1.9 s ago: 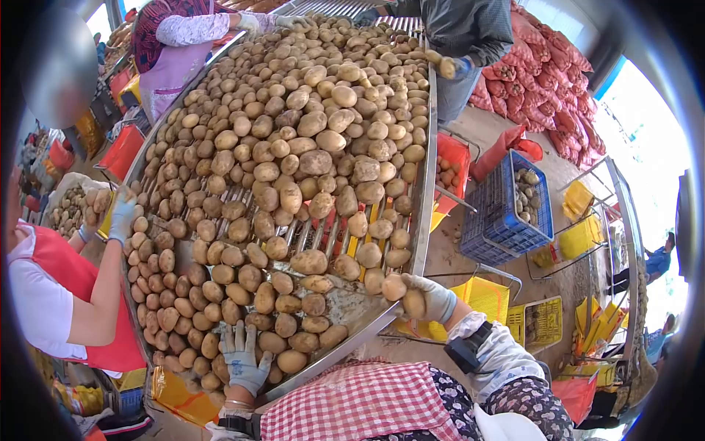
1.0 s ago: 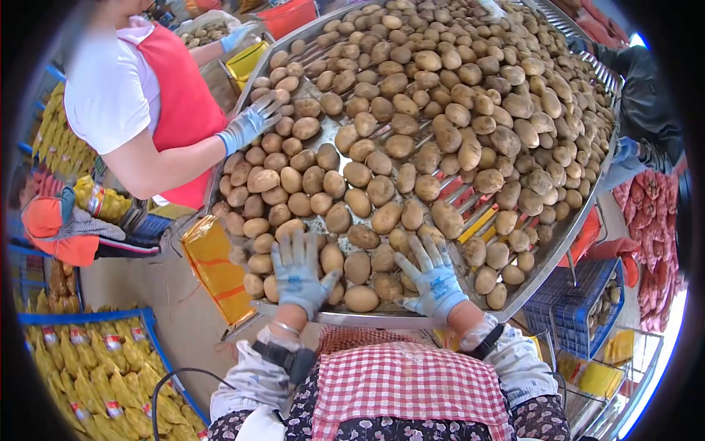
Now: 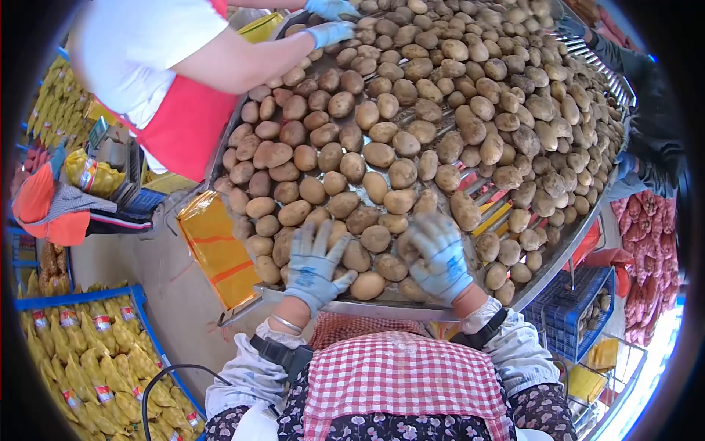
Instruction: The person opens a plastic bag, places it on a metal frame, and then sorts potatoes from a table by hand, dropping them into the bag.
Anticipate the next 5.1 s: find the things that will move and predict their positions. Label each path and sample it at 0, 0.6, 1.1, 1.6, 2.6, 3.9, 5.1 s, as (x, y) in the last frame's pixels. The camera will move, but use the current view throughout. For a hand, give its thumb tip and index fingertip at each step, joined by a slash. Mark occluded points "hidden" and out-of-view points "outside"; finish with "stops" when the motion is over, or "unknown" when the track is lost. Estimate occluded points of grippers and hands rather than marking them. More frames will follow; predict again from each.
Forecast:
large muddy oval potato: (466, 211) (476, 219) (468, 251) (503, 281) hidden hidden hidden
left hand: (351, 277)/(345, 234) (378, 250)/(375, 209) (451, 270)/(467, 222) (406, 195)/(402, 160) (326, 257)/(311, 215) (265, 173)/(255, 147) (317, 149)/(313, 125)
right hand: (421, 260)/(417, 227) (503, 209)/(474, 194) (490, 230)/(466, 220) (519, 258)/(506, 248) (445, 287)/(463, 245) (410, 237)/(428, 201) (361, 158)/(351, 151)

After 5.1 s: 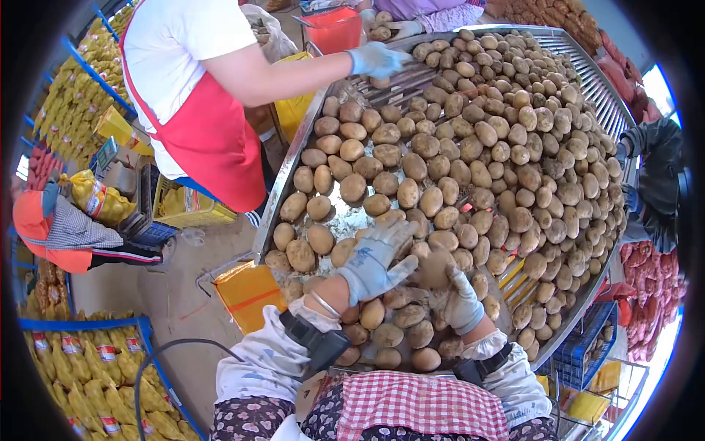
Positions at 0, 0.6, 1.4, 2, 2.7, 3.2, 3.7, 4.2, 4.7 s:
round brown potato: (435, 268) (485, 266) (502, 300) (535, 331) (549, 334) (525, 359) (522, 359) (501, 367) (511, 379)
large brown potato: hidden hidden hidden (510, 250) (510, 250) (512, 248) (523, 330) (516, 340) (514, 347)
left hand: (406, 253)/(396, 222) (381, 240)/(369, 200) (397, 296)/(404, 264) (410, 297)/(417, 265) (449, 302)/(464, 273) (507, 270)/(526, 247) (531, 310)/(528, 313) (531, 364)/(542, 318) (524, 324)/(521, 322)
right hand: (452, 269)/(430, 249) (504, 261)/(476, 250) (532, 294)/(512, 275) (557, 321)/(536, 308) (559, 330)/(541, 325) (536, 343)/(526, 342) (543, 334)/(523, 320) (522, 331)/(502, 326) (533, 339)/(508, 345)

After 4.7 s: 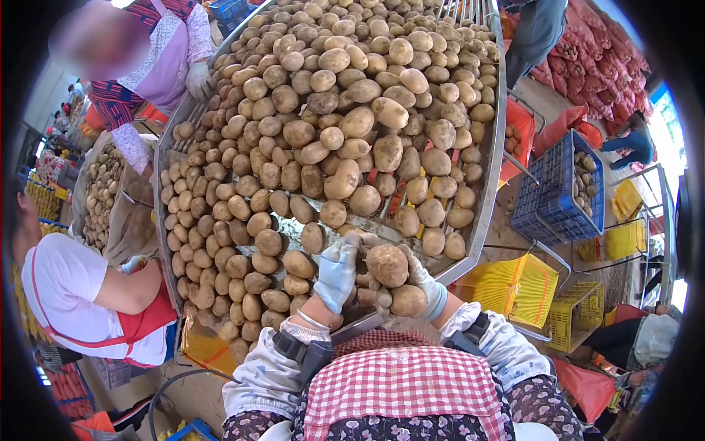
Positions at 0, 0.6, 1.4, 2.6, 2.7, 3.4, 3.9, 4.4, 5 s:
round brown potato: (409, 301) (424, 286) (417, 282) (461, 295) (489, 301) hidden hidden hidden hidden
large brown potato: (387, 265) (412, 249) (410, 245) (465, 256) (500, 265) (518, 289) (495, 260) (490, 294) (505, 270)
large tan potato: (343, 180) (342, 175) (367, 254) (421, 266) (457, 270) hidden hidden hidden hidden
left hand: (358, 237)/(374, 234) (370, 215)/(363, 185) (349, 233)/(369, 224) (415, 240)/(429, 230) (431, 250)/(444, 236) (296, 269)/(284, 239) (303, 288)/(285, 252) (303, 304)/(284, 273) (274, 271)/(256, 246)
right hand: (408, 241)/(371, 268) (432, 231)/(389, 254) (434, 232)/(390, 236) (498, 252)/(444, 248) (527, 265)/(480, 254) (531, 275)/(512, 270) (519, 251)/(492, 243) (499, 275)/(477, 280) (513, 257)/(490, 254)

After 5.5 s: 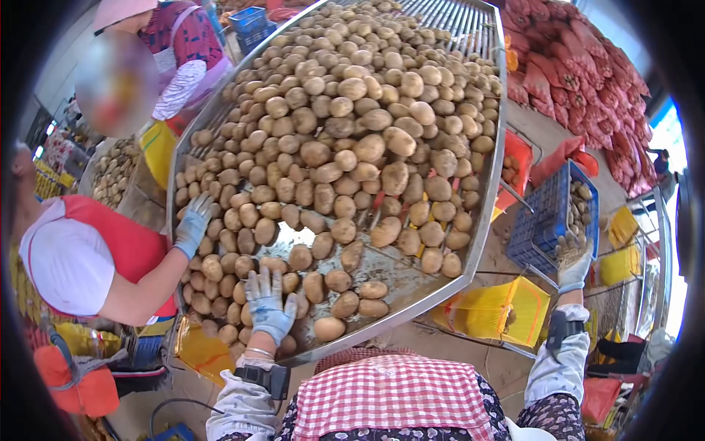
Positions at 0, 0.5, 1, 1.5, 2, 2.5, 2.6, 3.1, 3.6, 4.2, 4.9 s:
long smooth potato: hidden hidden (364, 253) (407, 240) (426, 261) (424, 266) (425, 265) (419, 268) (389, 282) (390, 286) (409, 286)
pale oval potato: hidden hidden hidden hidden hidden hidden hidden (343, 214) (370, 252) (376, 253) (405, 246)
left hand: (294, 300)/(277, 272) (284, 333)/(266, 305) (285, 315)/(281, 290) (341, 282)/(341, 254) (350, 214)/(344, 192) (355, 202)/(340, 182) (357, 203)/(339, 182) (336, 207)/(359, 211) (308, 205)/(297, 181) (329, 286)/(319, 249) (327, 285)/(312, 247)
right hand: (582, 240)/(571, 232) (375, 256)/(378, 220) (367, 237)/(359, 235) (435, 216)/(391, 222) (424, 241)/(436, 228) (431, 240)/(440, 236) (431, 240)/(440, 236) (423, 236)/(404, 243) (385, 244)/(365, 250) (393, 248)/(372, 250) (432, 240)/(393, 237)

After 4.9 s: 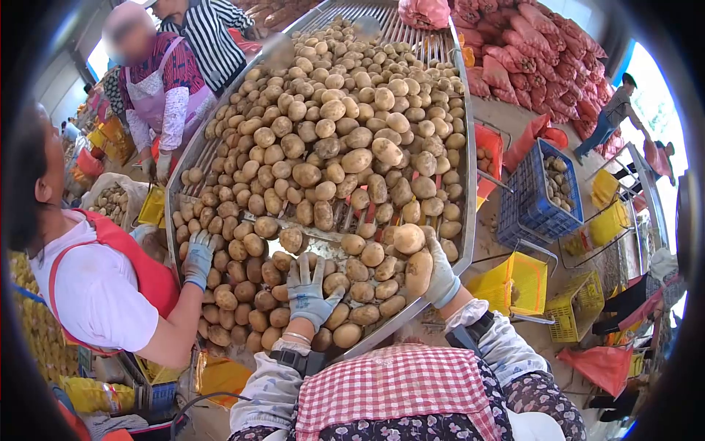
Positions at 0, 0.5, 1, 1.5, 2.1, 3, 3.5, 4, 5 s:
long smooth potato: (419, 272) (466, 253) (516, 257) hidden hidden hidden hidden hidden hidden
pale oval potato: (408, 238) (450, 224) (509, 232) hidden hidden hidden hidden hidden hidden
muddy oblong potato: hidden hidden hidden hidden (333, 213) (409, 225) (407, 238) (407, 244) (402, 249)
mottled oval potato: hidden hidden hidden hidden hidden hidden hidden (295, 223) (379, 225)
left hand: (341, 292)/(321, 259) (349, 293)/(329, 264) (343, 287)/(326, 261) (352, 263)/(337, 246) (348, 229)/(337, 205) (293, 246)/(267, 231) (277, 231)/(260, 210) (272, 214)/(302, 214) (281, 232)/(275, 207)
right hand: (430, 227)/(395, 232) (473, 218)/(446, 219) (521, 236)/(507, 235) (539, 262)/(546, 255) (442, 229)/(430, 220) (427, 198)/(399, 203) (407, 228)/(391, 227) (401, 224)/(387, 229) (393, 219)/(375, 229)

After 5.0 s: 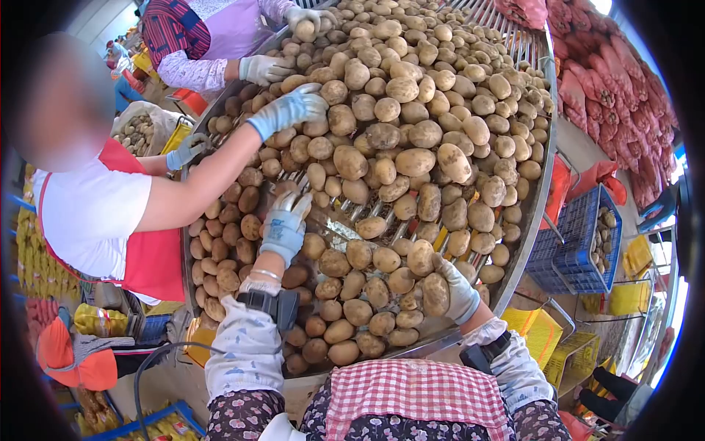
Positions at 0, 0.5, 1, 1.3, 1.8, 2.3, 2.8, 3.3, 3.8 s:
muddy oblong potato: (435, 294) (423, 291) (542, 325) hidden hidden hidden hidden hidden hidden
mottled oval potato: (420, 257) (429, 247) (566, 298) hidden hidden hidden hidden hidden hidden
small tan potato: (286, 193) (404, 264) (542, 302) hidden hidden hidden hidden hidden hidden
large golden potato: hidden hidden (353, 162) (350, 162) (418, 246) (438, 286) (470, 284) (541, 344) hidden
left hand: (304, 221)/(303, 191) (391, 270)/(391, 238) (363, 241)/(350, 206) (362, 175)/(352, 148) (379, 220)/(406, 218) (443, 282)/(440, 254) (425, 255)/(442, 255) (335, 205)/(323, 185) (347, 215)/(331, 195)
right hand: (438, 255)/(413, 258) (451, 247)/(407, 246) (529, 311)/(550, 294) (555, 346)/(546, 346) (482, 271)/(459, 253) (453, 288)/(424, 268) (487, 288)/(461, 264) (557, 330)/(559, 325) (499, 287)/(501, 267)

